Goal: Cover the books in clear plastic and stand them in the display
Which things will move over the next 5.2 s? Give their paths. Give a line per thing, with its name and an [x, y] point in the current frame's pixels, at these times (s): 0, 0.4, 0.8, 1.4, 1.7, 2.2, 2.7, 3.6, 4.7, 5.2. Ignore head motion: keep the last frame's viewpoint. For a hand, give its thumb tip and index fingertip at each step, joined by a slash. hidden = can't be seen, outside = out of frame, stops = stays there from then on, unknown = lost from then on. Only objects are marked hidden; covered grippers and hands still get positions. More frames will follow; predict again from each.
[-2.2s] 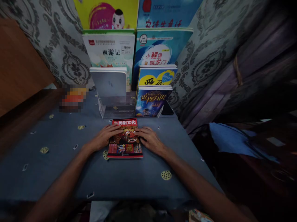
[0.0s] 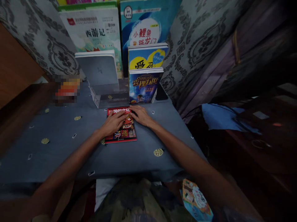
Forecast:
red and black book: [120, 125] [120, 125] [120, 125] [120, 125] [120, 125] [120, 125] [120, 127] [126, 156] [123, 128] [118, 105]
left hand: [122, 121]/[128, 116] [121, 136]/[135, 136] [121, 140]/[135, 140] [118, 143]/[128, 139] [103, 146]/[115, 142] [102, 133]/[112, 128] [104, 123]/[115, 117] [103, 152]/[118, 145] [109, 134]/[112, 133] [112, 112]/[110, 109]
right hand: [130, 113]/[127, 109] [130, 113]/[127, 109] [131, 114]/[127, 111] [131, 139]/[124, 133] [130, 142]/[125, 135] [125, 125]/[122, 119] [124, 117]/[123, 111] [130, 144]/[126, 134] [138, 133]/[132, 133] [130, 111]/[127, 110]

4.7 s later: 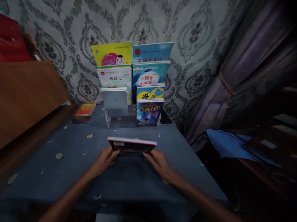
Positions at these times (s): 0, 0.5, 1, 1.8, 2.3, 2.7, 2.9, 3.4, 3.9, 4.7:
red and black book: [132, 147] [127, 127] [130, 129] [130, 128] [117, 105] [114, 91] [114, 94] [116, 96] [115, 100] [117, 101]
left hand: [119, 152]/[121, 152] [122, 132]/[120, 129] [122, 133]/[120, 130] [120, 133]/[120, 131] [110, 111]/[108, 109] unknown
right hand: [145, 153]/[140, 153] [138, 132]/[135, 131] [139, 135]/[136, 133] [137, 133]/[135, 132] [125, 111]/[125, 111] [124, 98]/[122, 99] [124, 99]/[123, 99] [125, 101]/[125, 100] [125, 105]/[126, 105] [127, 105]/[126, 93]

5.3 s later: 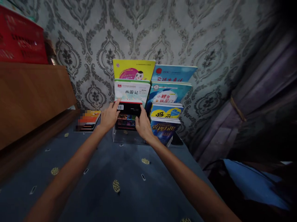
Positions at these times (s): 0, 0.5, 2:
left hand: [119, 111]/[118, 99] [118, 111]/[116, 103] [152, 130]/[150, 117]
right hand: [137, 117]/[141, 103] [136, 122]/[136, 114] [170, 132]/[175, 125]

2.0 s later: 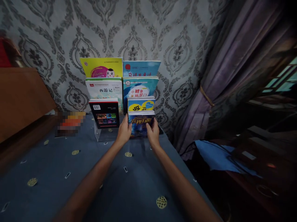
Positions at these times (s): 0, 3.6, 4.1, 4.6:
orange and yellow book: [71, 121] [73, 122] [73, 121] [69, 131]
left hand: [130, 124]/[128, 113] [74, 127]/[76, 126] [78, 126]/[79, 125] [72, 140]/[75, 136]
right hand: [147, 123]/[152, 116] [123, 149]/[119, 150] stops

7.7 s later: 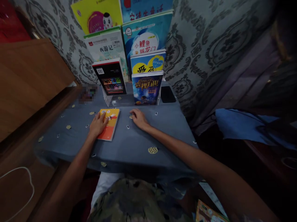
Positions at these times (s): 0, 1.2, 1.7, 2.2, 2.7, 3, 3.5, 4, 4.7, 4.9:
orange and yellow book: [107, 124] [136, 123] [134, 124] [135, 127] [132, 126] stops
left hand: [107, 118]/[104, 113] [136, 121]/[137, 111] [134, 120]/[137, 113] [138, 120]/[142, 115] [150, 124]/[149, 119] [150, 123]/[148, 120] stops
right hand: [133, 116]/[128, 114] [148, 110]/[144, 110] [146, 108]/[144, 110] [156, 108]/[151, 110] [156, 105]/[152, 109] [157, 108]/[152, 110] [157, 108]/[151, 110] [158, 107]/[153, 109] [160, 105]/[154, 106] [156, 108]/[152, 112]

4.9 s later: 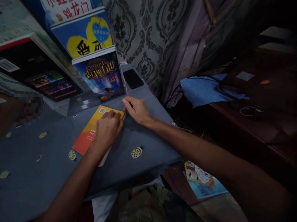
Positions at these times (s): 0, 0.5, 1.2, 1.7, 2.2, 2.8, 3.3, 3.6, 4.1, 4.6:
orange and yellow book: [98, 134] [97, 134] [92, 131] stops
left hand: [121, 119]/[120, 119] [121, 121]/[120, 120] [105, 116]/[109, 112] [100, 123]/[110, 117] [100, 153]/[107, 141] [102, 152]/[105, 141] [100, 151]/[106, 142] [100, 150]/[106, 142] [101, 153]/[105, 142] [92, 154]/[88, 137]
right hand: [123, 99]/[121, 106] [118, 111]/[121, 114] [110, 107]/[108, 107] [109, 113]/[107, 112] [106, 119]/[106, 110] [107, 122]/[103, 118] [103, 137]/[100, 138] [100, 143]/[100, 139] [102, 153]/[97, 136] [107, 152]/[97, 135]

